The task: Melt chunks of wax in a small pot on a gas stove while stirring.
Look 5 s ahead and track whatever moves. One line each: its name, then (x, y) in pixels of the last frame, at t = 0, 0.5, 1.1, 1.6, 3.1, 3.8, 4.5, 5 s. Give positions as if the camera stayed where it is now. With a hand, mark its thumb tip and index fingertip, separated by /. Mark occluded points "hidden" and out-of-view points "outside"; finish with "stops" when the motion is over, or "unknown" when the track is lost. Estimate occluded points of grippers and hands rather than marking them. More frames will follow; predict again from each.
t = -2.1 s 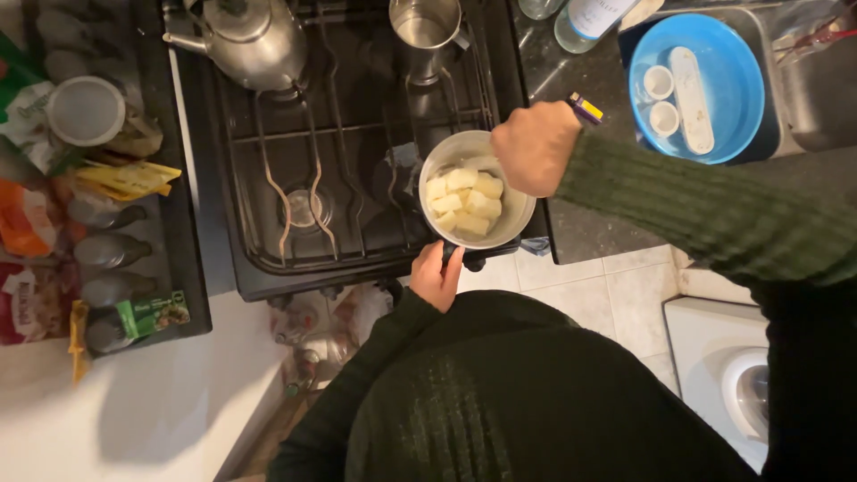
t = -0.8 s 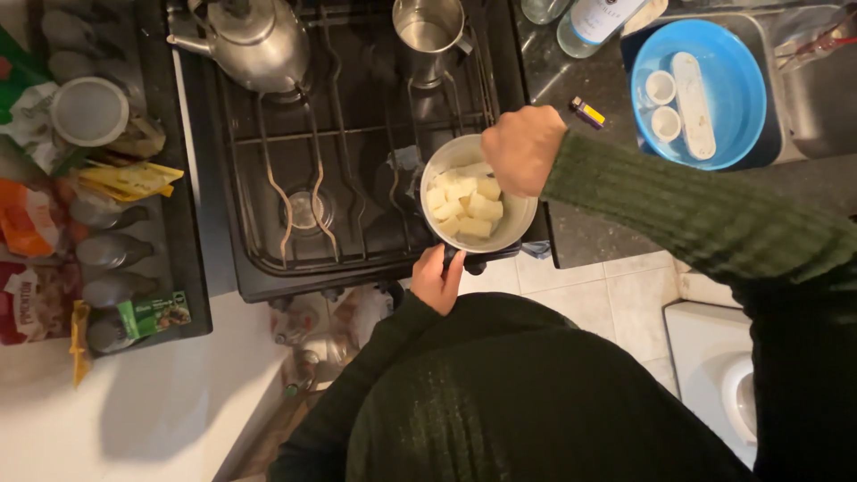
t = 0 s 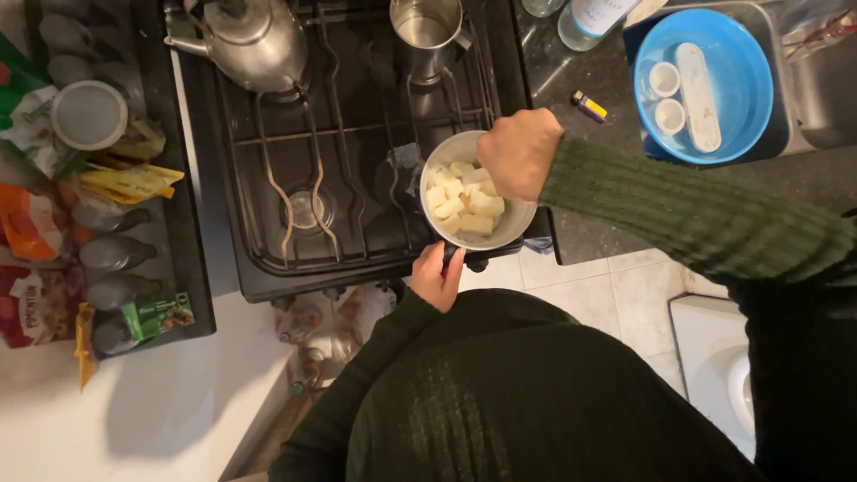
metal table knife: (478, 175) (511, 175) (501, 178) (492, 171) (493, 175) (505, 172) (516, 168) (514, 185)
left hand: (464, 250)/(455, 260) (461, 248)/(452, 244) (463, 246)/(457, 249) (463, 246)/(458, 249) (458, 249)/(456, 240) (462, 245)/(455, 252) (459, 250)/(454, 240) (463, 247)/(457, 244)
right hand: (494, 150)/(506, 171) (540, 164)/(561, 180) (541, 178)/(547, 176) (530, 152)/(531, 177) (548, 165)/(540, 156) (495, 169)/(514, 181) (552, 163)/(552, 165) (546, 184)/(554, 186)

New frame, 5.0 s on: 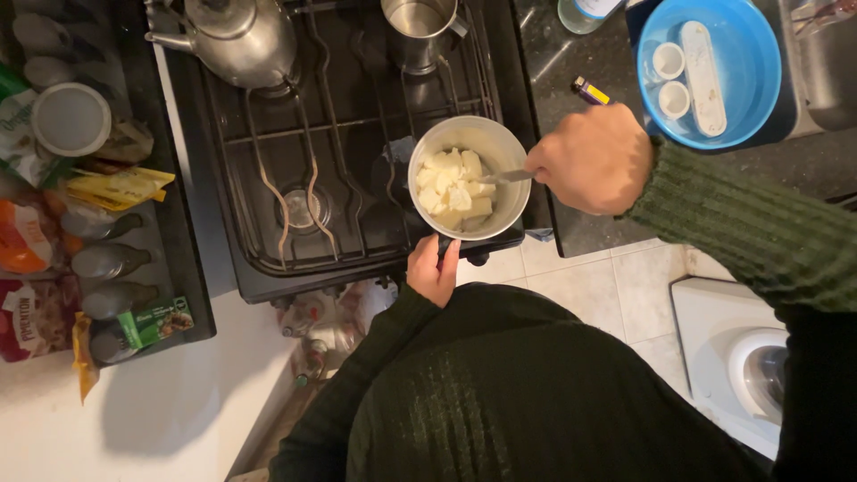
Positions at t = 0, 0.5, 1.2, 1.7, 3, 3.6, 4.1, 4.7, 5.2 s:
metal table knife: (509, 177) (508, 189) (496, 185) (489, 182) (539, 167) (545, 180) (448, 179) (503, 174) (502, 223)
left hand: (458, 242)/(453, 238) (459, 243)/(454, 239) (459, 239)/(453, 241) (458, 236)/(447, 243) (444, 244)/(435, 232) (418, 228)/(413, 227) (406, 219)/(403, 243) stops
right hand: (542, 174)/(550, 176) (550, 189)/(557, 190) (467, 174)/(479, 194) (522, 175)/(522, 174) (580, 172)/(568, 168) (559, 191)/(564, 177) (451, 193)/(452, 190) (512, 172)/(513, 166) (505, 233)/(497, 239)

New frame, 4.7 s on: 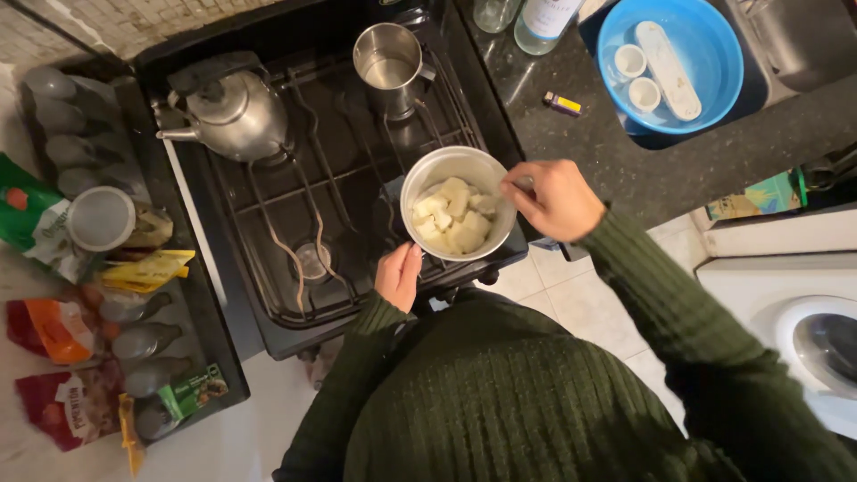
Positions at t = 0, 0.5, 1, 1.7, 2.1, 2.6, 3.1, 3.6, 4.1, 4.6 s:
metal table knife: (501, 195) (506, 241) (453, 196) (502, 218) (471, 231) (479, 182) (507, 217) (467, 206) (509, 187) (508, 190)
right hand: (508, 192)/(509, 187) (510, 251)/(504, 257) (452, 205)/(454, 199) (508, 223)/(509, 220) (467, 240)/(471, 237) (476, 186)/(476, 180) (511, 219)/(512, 218) (468, 209)/(467, 206) (518, 183)/(516, 185) (520, 195)/(513, 190)

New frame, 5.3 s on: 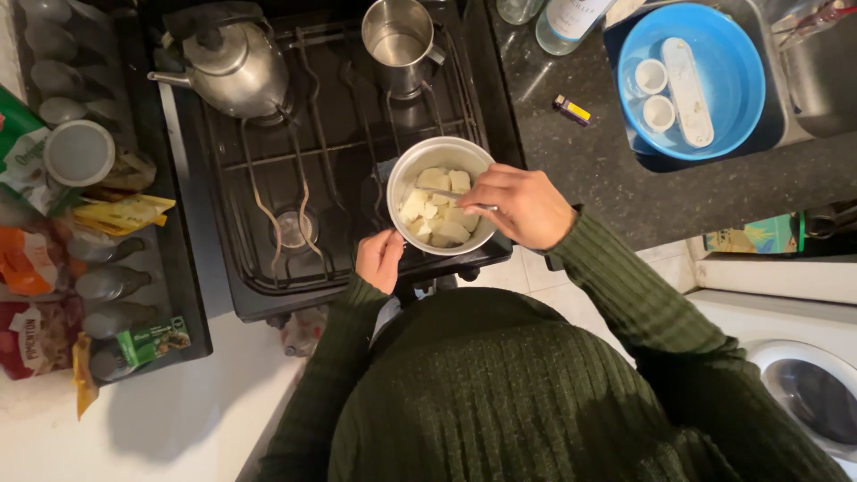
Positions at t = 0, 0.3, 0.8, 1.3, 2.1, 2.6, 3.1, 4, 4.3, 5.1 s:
metal table knife: (458, 201) (469, 212) (455, 196) (443, 205) (489, 214) (447, 228) (473, 184) (453, 219) (481, 191) (461, 220)
right hand: (465, 206)/(466, 204) (476, 222)/(481, 218) (463, 212)/(470, 207) (436, 210)/(438, 204) (488, 217)/(493, 211) (446, 233)/(449, 231) (470, 188)/(472, 183) (448, 224)/(448, 221) (482, 192)/(482, 191) (460, 221)/(454, 221)

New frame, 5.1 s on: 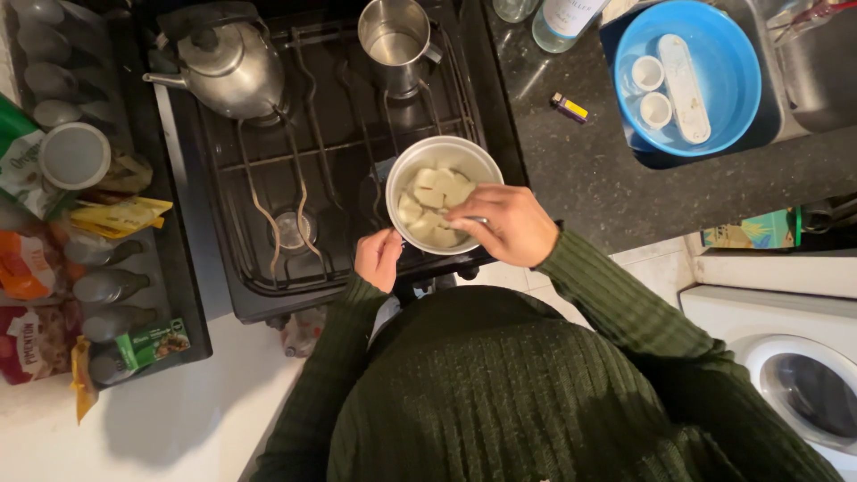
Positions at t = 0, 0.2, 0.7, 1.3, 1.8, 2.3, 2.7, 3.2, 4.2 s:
metal table knife: (458, 217) (476, 232) (464, 224) (479, 192) (486, 199) (467, 223) (464, 215) (454, 210) (473, 223)
right hand: (457, 218)/(451, 219) (472, 234)/(469, 233) (460, 228)/(456, 226) (483, 196)/(485, 191) (500, 195)/(504, 208) (473, 226)/(471, 222) (462, 213)/(461, 212) (462, 211)/(460, 211) (473, 229)/(466, 226)

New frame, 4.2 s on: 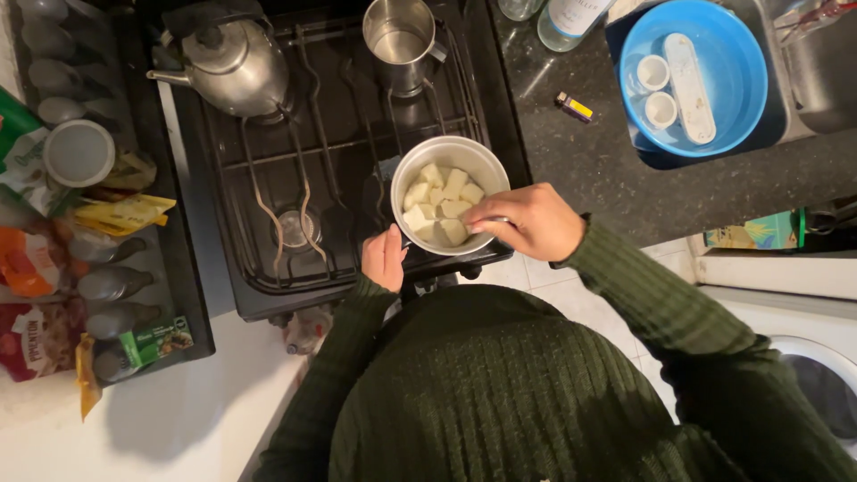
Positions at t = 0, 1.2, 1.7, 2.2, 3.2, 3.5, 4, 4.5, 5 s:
metal table knife: (477, 221) (477, 218) (474, 224) (454, 210) (472, 213) (489, 201) (507, 189) (488, 184) (484, 174)
right hand: (476, 227)/(469, 224) (477, 224)/(479, 221) (478, 227)/(471, 224) (455, 218)/(456, 209) (471, 220)/(469, 215) (504, 197)/(498, 196) (519, 184)/(516, 191) (487, 182)/(487, 180) (480, 172)/(484, 173)

